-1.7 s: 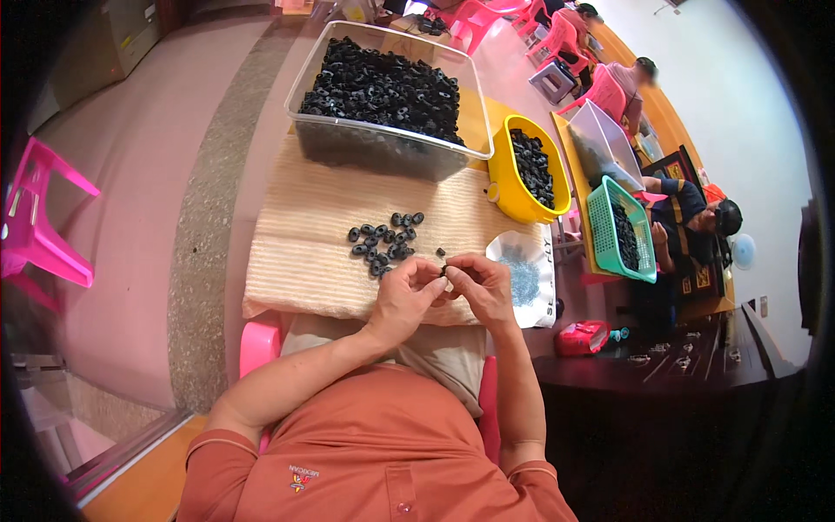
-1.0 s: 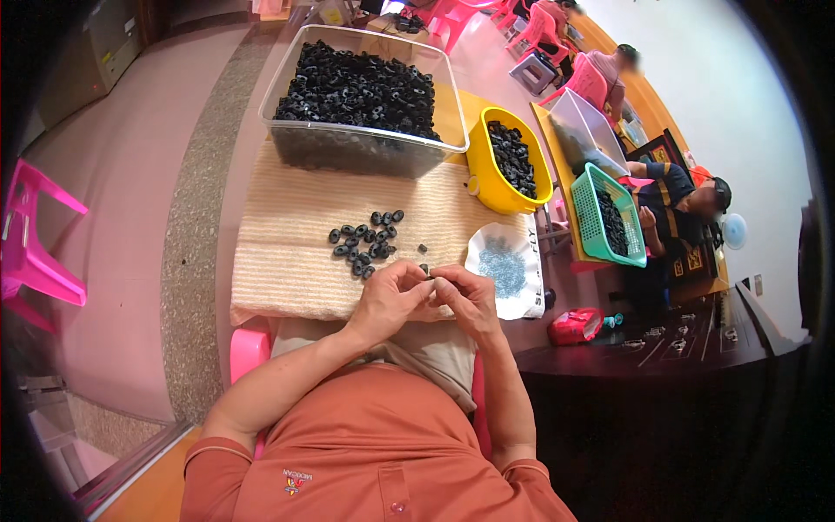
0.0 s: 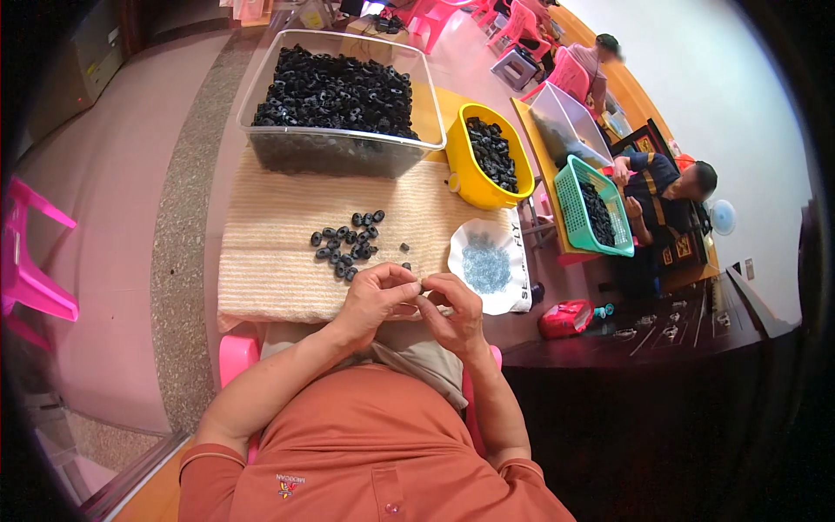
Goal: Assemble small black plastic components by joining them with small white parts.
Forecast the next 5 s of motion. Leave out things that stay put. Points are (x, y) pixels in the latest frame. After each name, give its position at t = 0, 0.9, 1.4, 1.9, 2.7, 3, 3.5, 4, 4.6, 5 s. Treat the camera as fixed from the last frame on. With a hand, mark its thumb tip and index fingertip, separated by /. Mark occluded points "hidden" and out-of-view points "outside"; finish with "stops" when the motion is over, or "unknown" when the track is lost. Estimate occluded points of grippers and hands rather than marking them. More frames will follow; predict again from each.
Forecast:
black oval plastic housing: (421, 290) hidden hidden hidden hidden hidden hidden (422, 297) (426, 302) (430, 311)
left hand: (415, 284)/(414, 280) (419, 298)/(422, 287) (418, 298)/(420, 288) (418, 299)/(419, 289) (419, 299)/(420, 289) (419, 298)/(420, 288) (420, 299)/(421, 289) (423, 303)/(426, 293) (426, 310)/(427, 299) (431, 318)/(431, 307)
right hand: (420, 297)/(425, 283) (472, 284)/(473, 268) (471, 277)/(471, 272) (470, 277)/(474, 277) (479, 272)/(476, 261) (481, 271)/(484, 262) (480, 272)/(483, 262) (455, 289)/(454, 281) (434, 302)/(434, 303) (435, 303)/(435, 304)

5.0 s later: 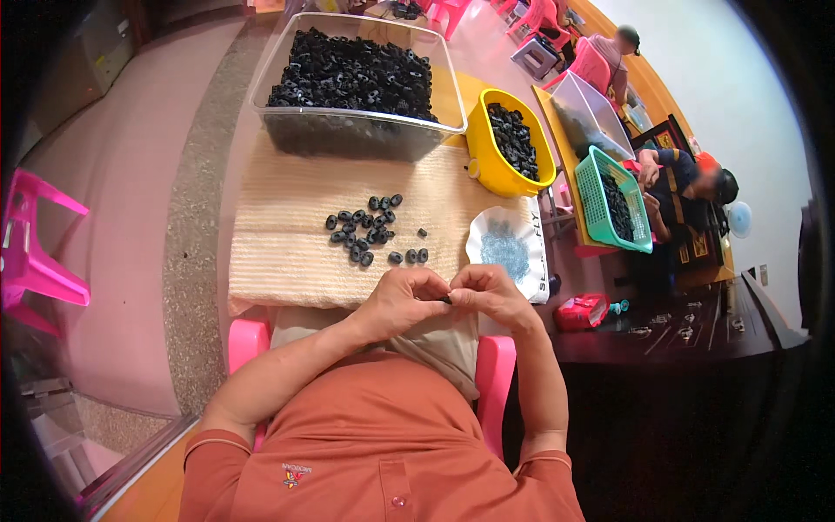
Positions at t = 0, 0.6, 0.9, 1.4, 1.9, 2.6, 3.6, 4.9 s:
black oval plastic housing: (446, 299) (451, 319) (454, 320) (453, 316) (451, 310) (446, 296) (438, 276) (438, 288)
small black plastic plunger: (421, 232) (423, 232) (423, 232) (424, 232) (432, 231) (445, 235) (446, 276) (443, 287)
left hand: (447, 307)/(448, 295) (452, 325)/(455, 312) (453, 327)/(456, 314) (452, 324)/(454, 310) (450, 316)/(451, 305) (447, 303)/(447, 294) (438, 284)/(439, 274) (435, 295)/(434, 287)
right hand: (452, 291)/(452, 292) (422, 237)/(425, 226) (423, 233)/(424, 222) (434, 237)/(436, 233) (436, 239)/(435, 229) (443, 240)/(446, 235) (449, 282)/(448, 273) (447, 290)/(445, 285)

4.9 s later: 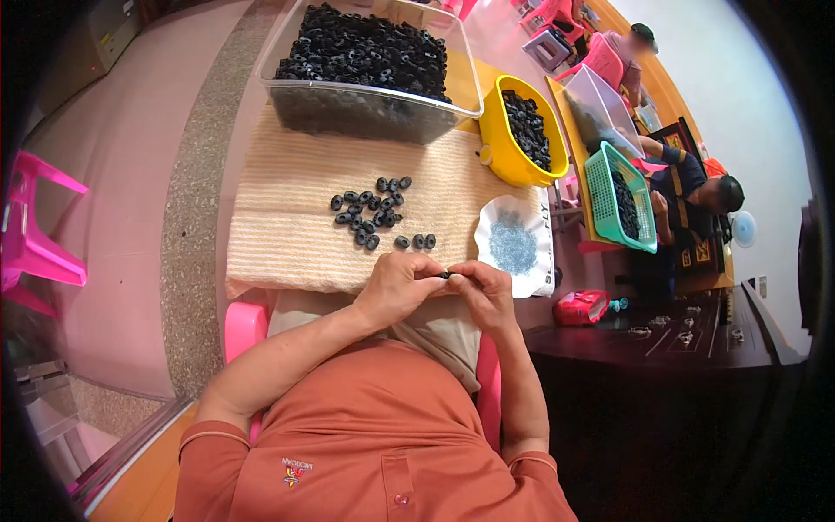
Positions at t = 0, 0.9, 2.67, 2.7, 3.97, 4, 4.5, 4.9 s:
small black plastic plunger: hidden hidden hidden hidden (401, 219) (401, 218) (433, 225) (436, 240)
left hand: (440, 283)/(440, 274) (445, 274)/(447, 273) (447, 268)/(445, 266) (446, 269)/(444, 267) (449, 280)/(446, 279) (449, 280)/(445, 278) (434, 250)/(434, 250) (432, 244)/(434, 244)
right hand: (452, 278)/(450, 273) (442, 287)/(453, 258) (564, 158)/(584, 135) (553, 159)/(573, 134) (406, 229)/(409, 218) (407, 228)/(410, 217) (434, 231)/(438, 223) (440, 253)/(439, 242)

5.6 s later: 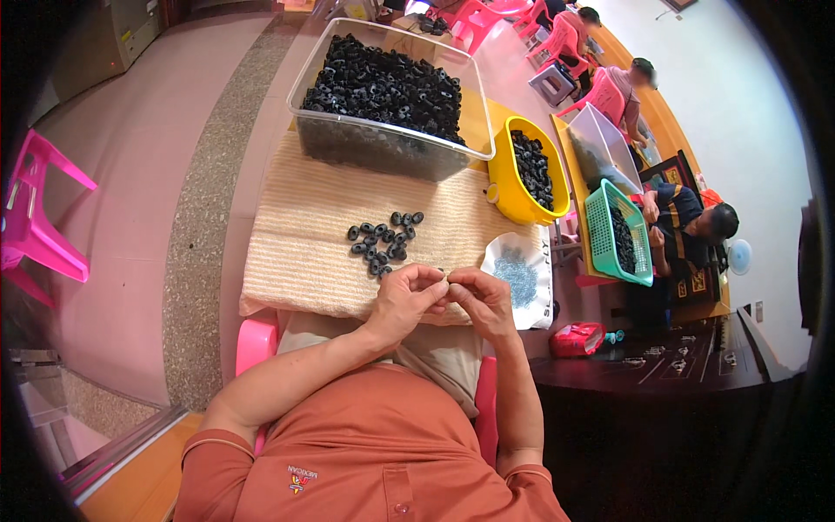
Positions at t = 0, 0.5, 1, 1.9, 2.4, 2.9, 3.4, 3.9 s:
black oval plastic housing: (410, 232) (410, 232) (409, 230) (441, 279) (447, 279) (446, 282) hidden hidden
small black plastic plunger: (446, 277) (430, 248) (427, 249) stops
right hand: (450, 288)/(448, 282) (436, 250)/(436, 244) (415, 236)/(415, 223) (440, 289)/(443, 277) (450, 281)/(452, 276) (443, 294)/(448, 275) (475, 296)/(482, 277) (499, 288)/(504, 273)

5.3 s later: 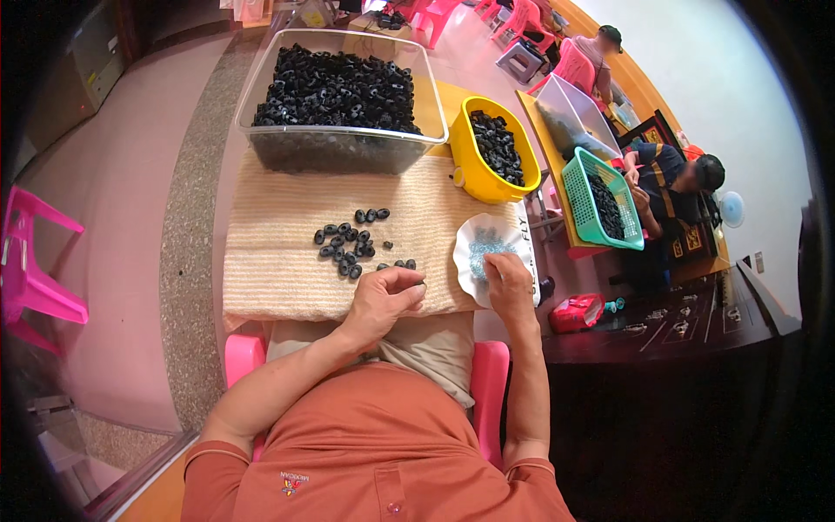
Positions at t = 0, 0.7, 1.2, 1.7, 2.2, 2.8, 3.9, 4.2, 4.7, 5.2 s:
small black plastic plunger: (388, 245) (388, 245) (388, 245) (388, 245) (388, 242) (420, 245) (429, 274) (428, 277) (428, 284) hidden
left hand: (422, 289)/(424, 278) (426, 297)/(429, 285) (426, 302)/(428, 293) (426, 297)/(425, 287) (425, 291)/(424, 279) (422, 285)/(421, 273) (422, 284)/(422, 276) (423, 285)/(424, 277) (422, 290)/(424, 279) (423, 302)/(419, 295)
right hand: (488, 265)/(488, 259) (439, 290)/(441, 285) (435, 296)/(434, 294) (434, 283)/(432, 275) (392, 248)/(396, 240) (419, 251)/(420, 239) (436, 269)/(433, 268) (433, 276)/(432, 272) (431, 285)/(433, 282) (431, 290)/(428, 296)

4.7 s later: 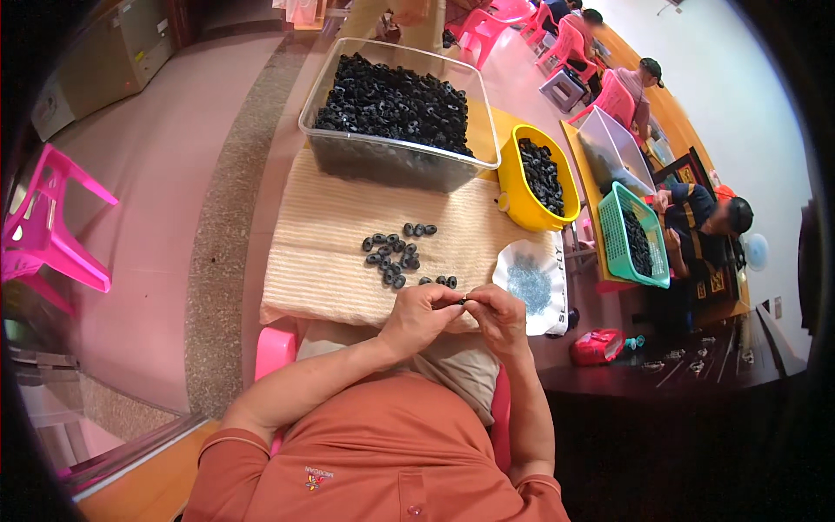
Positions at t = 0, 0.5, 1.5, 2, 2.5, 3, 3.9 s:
left hand: (459, 307)/(461, 297) (458, 318)/(456, 311) (461, 318)/(457, 307) (464, 314)/(464, 308) (469, 310)/(468, 315) (469, 317)/(465, 317) (475, 327)/(471, 330)
right hand: (467, 303)/(469, 300) (467, 307)/(462, 314) (461, 323)/(470, 304) (460, 321)/(470, 303) (472, 318)/(471, 310) (478, 317)/(477, 318) (481, 327)/(481, 331)

